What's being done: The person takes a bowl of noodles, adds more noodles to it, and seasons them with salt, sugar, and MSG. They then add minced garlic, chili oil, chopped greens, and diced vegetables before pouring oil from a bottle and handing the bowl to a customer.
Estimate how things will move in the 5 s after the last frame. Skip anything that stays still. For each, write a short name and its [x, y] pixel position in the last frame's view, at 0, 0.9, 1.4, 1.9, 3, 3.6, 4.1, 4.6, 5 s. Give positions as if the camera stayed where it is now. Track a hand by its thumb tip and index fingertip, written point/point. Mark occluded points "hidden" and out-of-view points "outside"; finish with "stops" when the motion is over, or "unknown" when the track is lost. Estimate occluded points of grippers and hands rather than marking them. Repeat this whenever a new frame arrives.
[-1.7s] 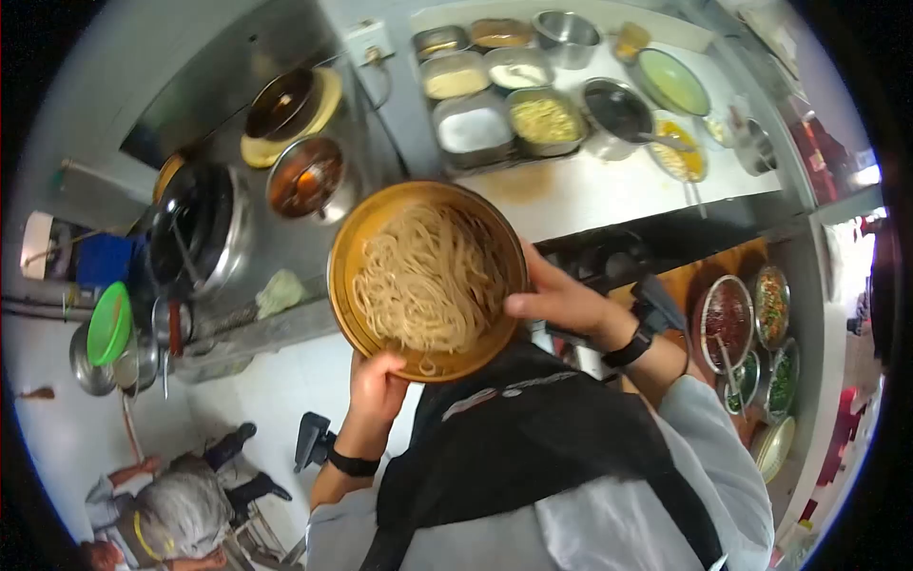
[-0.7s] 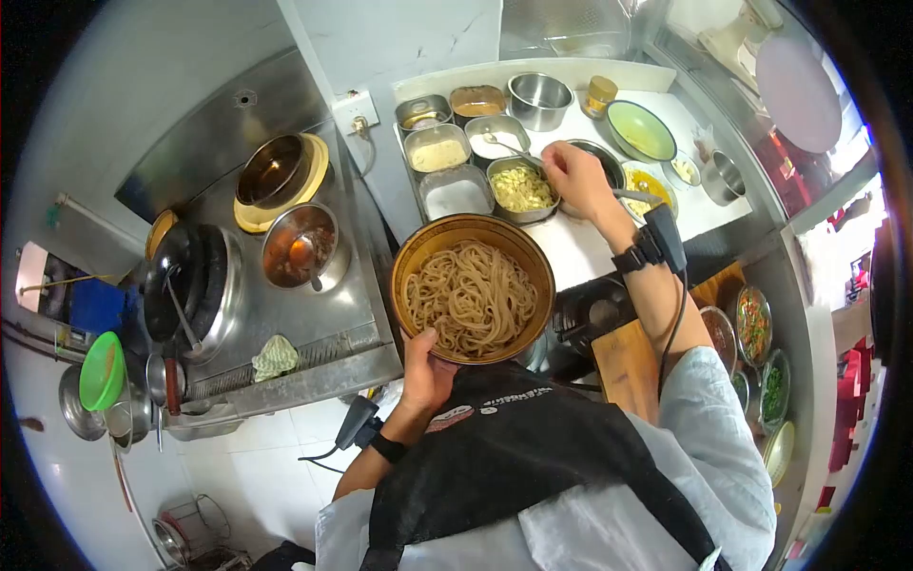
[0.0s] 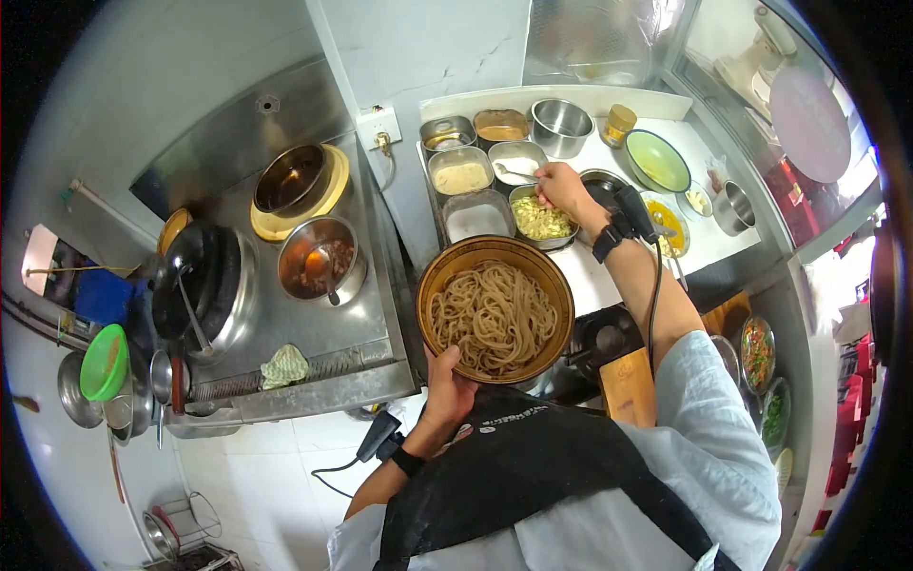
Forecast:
long thin seasoning spoon: [524, 176] [483, 176] [476, 187] [509, 180] [482, 169] [479, 182] [526, 209] [516, 212] [497, 227]
left hand: [450, 346]/[463, 325] [448, 346]/[464, 325] [445, 345]/[463, 328] [453, 350]/[465, 328] [449, 348]/[468, 326] [448, 348]/[470, 328] [450, 350]/[466, 327] [452, 369]/[470, 344] [455, 371]/[474, 349]
right hand: [543, 182]/[534, 178] [513, 180]/[504, 175] [505, 183]/[494, 183] [553, 184]/[541, 179] [500, 167]/[492, 170] [508, 181]/[499, 178] [582, 221]/[565, 216] [549, 218]/[536, 210] [526, 226]/[515, 226]

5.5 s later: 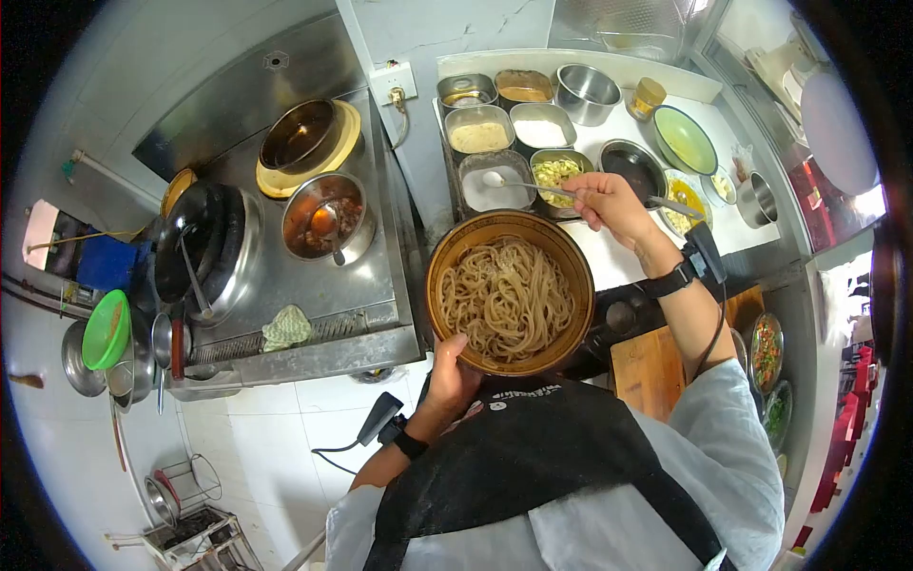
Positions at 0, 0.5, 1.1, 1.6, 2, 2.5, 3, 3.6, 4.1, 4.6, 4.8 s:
brown bowl of noodles: [509, 293] [511, 288] [513, 287] [528, 286] [530, 285] [537, 282] [549, 280] [578, 275] stops
long thin seasoning spoon: [532, 186] [570, 244] [544, 184] [517, 188] stops
steel sauce ladle: [666, 203] [666, 203] [666, 203] [666, 203] [666, 203] [666, 203] [666, 203] [671, 198] [663, 191] [647, 245] [651, 247]
pinch of pale chopped scallions: hidden hidden hidden hidden hidden [564, 192] [523, 263] [557, 260] stops
left hand: [461, 335]/[481, 309] [462, 327]/[476, 298] [468, 330]/[478, 299] [481, 330]/[493, 297] [480, 326]/[493, 299] [492, 317]/[502, 289] [506, 318]/[521, 291] [534, 304]/[547, 283] [531, 302]/[544, 280] [533, 306]/[536, 275] [534, 307]/[533, 273]
right hand: [581, 197]/[566, 192] [637, 251]/[619, 246] [574, 192]/[561, 189] [628, 209]/[626, 204] [547, 188]/[541, 174] [580, 199]/[565, 177] [691, 185]/[687, 180] [680, 204]/[683, 211] [691, 216]/[691, 233] [697, 269]/[695, 286] [701, 278]/[698, 289]

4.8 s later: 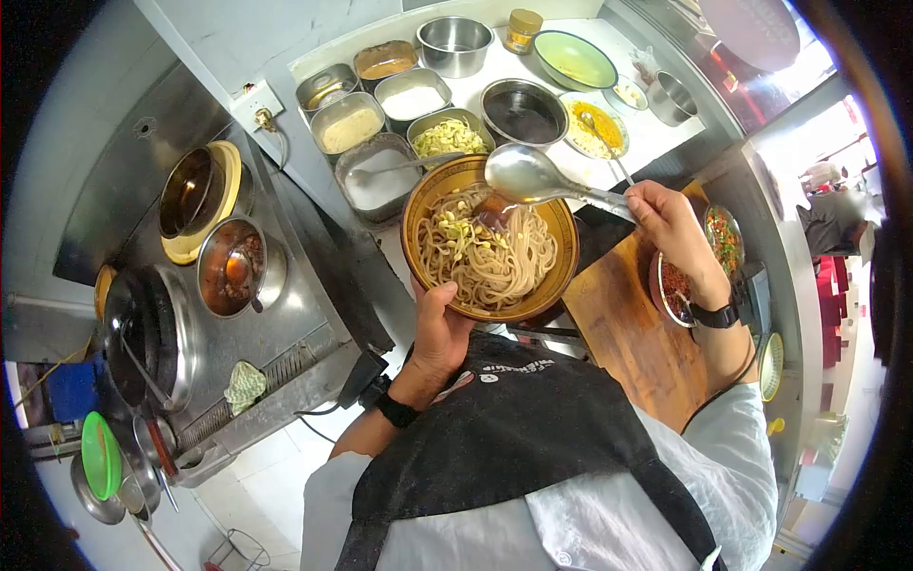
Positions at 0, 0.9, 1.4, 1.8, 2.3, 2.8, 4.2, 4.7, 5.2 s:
brown bowl of noodles: [489, 241] [492, 238] [493, 238] [492, 237] [491, 238] hidden [590, 209] stops
steel sauce ladle: [556, 186] [562, 135] stops
small steel garlic spoon: [608, 146] [611, 117] [623, 141] [614, 147] [611, 120] [634, 131] [654, 144] [615, 149] [629, 142]
pinch of pale chopped scallions: [461, 228] [469, 230] [468, 232] [465, 233] [467, 232] hidden [574, 198] stops
right hand: [629, 198]/[630, 210] [604, 128]/[602, 124] [634, 153]/[640, 152] [607, 154]/[606, 172] [628, 145]/[622, 142] [655, 158]/[644, 145] [686, 180]/[678, 166] [642, 161]/[633, 158] [657, 162]/[645, 158]

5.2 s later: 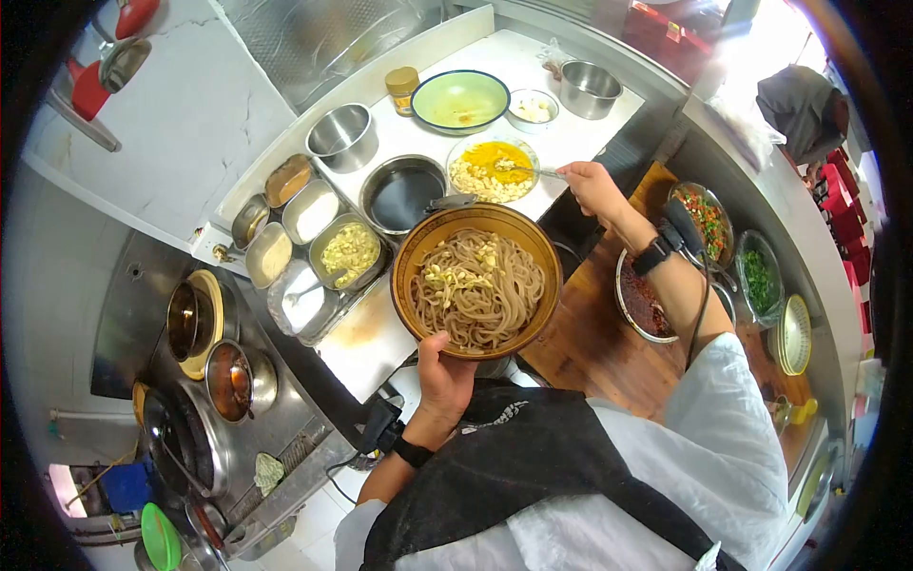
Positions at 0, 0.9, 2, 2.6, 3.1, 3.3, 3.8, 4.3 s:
brown bowl of noodles: [476, 281] [477, 281] [471, 288] [575, 359] [584, 355] [587, 357] [595, 361] [595, 361]
small steel garlic spoon: [534, 170] [525, 167] hidden [507, 196] stops
left hand: [443, 333]/[458, 305] [446, 334]/[457, 304] [441, 344]/[435, 306] [526, 385]/[540, 376] [553, 396]/[547, 379] [556, 390]/[551, 370] [559, 386]/[569, 361] [560, 388]/[568, 363]
right hand: [568, 180]/[556, 180] [570, 179]/[556, 177] [677, 302]/[685, 287] [693, 339]/[692, 326] [713, 345]/[708, 333] [699, 349]/[696, 339] [700, 349]/[697, 348] [691, 349]/[690, 330]

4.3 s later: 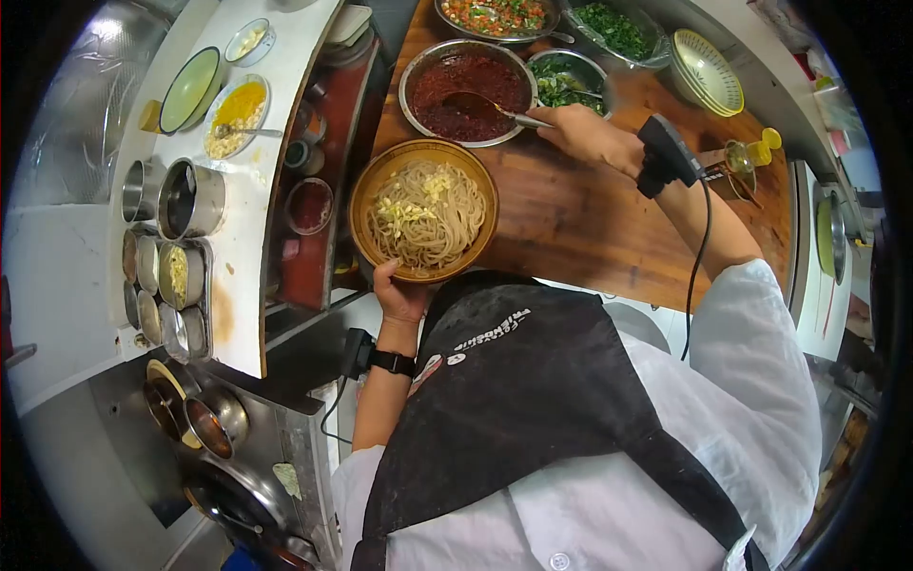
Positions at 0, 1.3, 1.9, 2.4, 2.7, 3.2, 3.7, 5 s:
large steel chili ladle: [496, 110] [492, 122] [515, 97] [491, 168] [490, 145] [515, 98] stops
right hand: [544, 131]/[531, 112] [528, 134]/[516, 131] [562, 128]/[546, 115] [560, 221]/[538, 188] [543, 181]/[528, 171] [608, 99]/[617, 89] [612, 99]/[608, 91] [595, 102]/[587, 102]

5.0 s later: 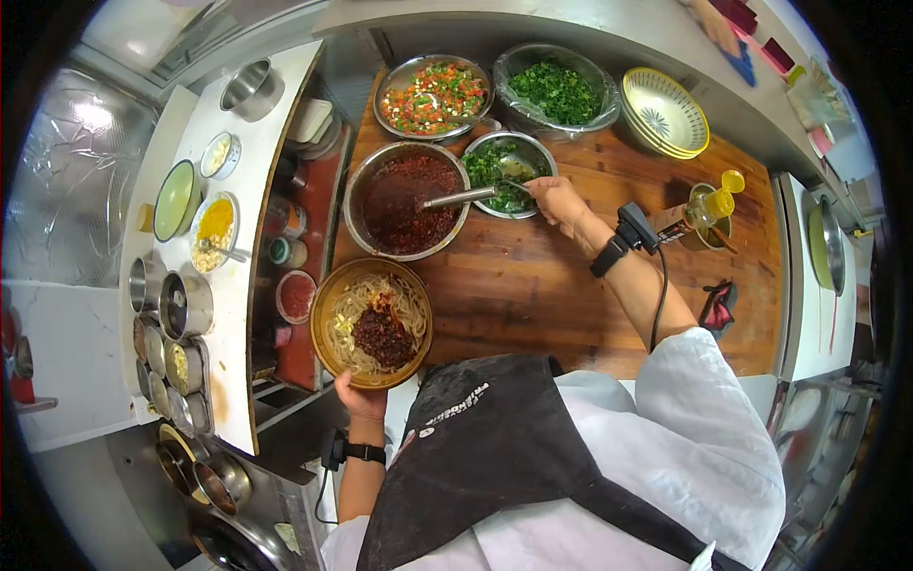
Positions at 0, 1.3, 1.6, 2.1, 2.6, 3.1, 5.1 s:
steel serving spoon for greens: [514, 184] [402, 283] [428, 229] [527, 184] [534, 189] [534, 189] hidden
handful of chopped green herbs: hidden hidden hidden hidden hidden [547, 93] [323, 334]
right hand: [531, 188]/[523, 190] [447, 303]/[427, 286] [473, 262]/[462, 250] [555, 167]/[557, 164] [562, 116]/[552, 89] [556, 100]/[544, 76] [333, 318]/[310, 309]

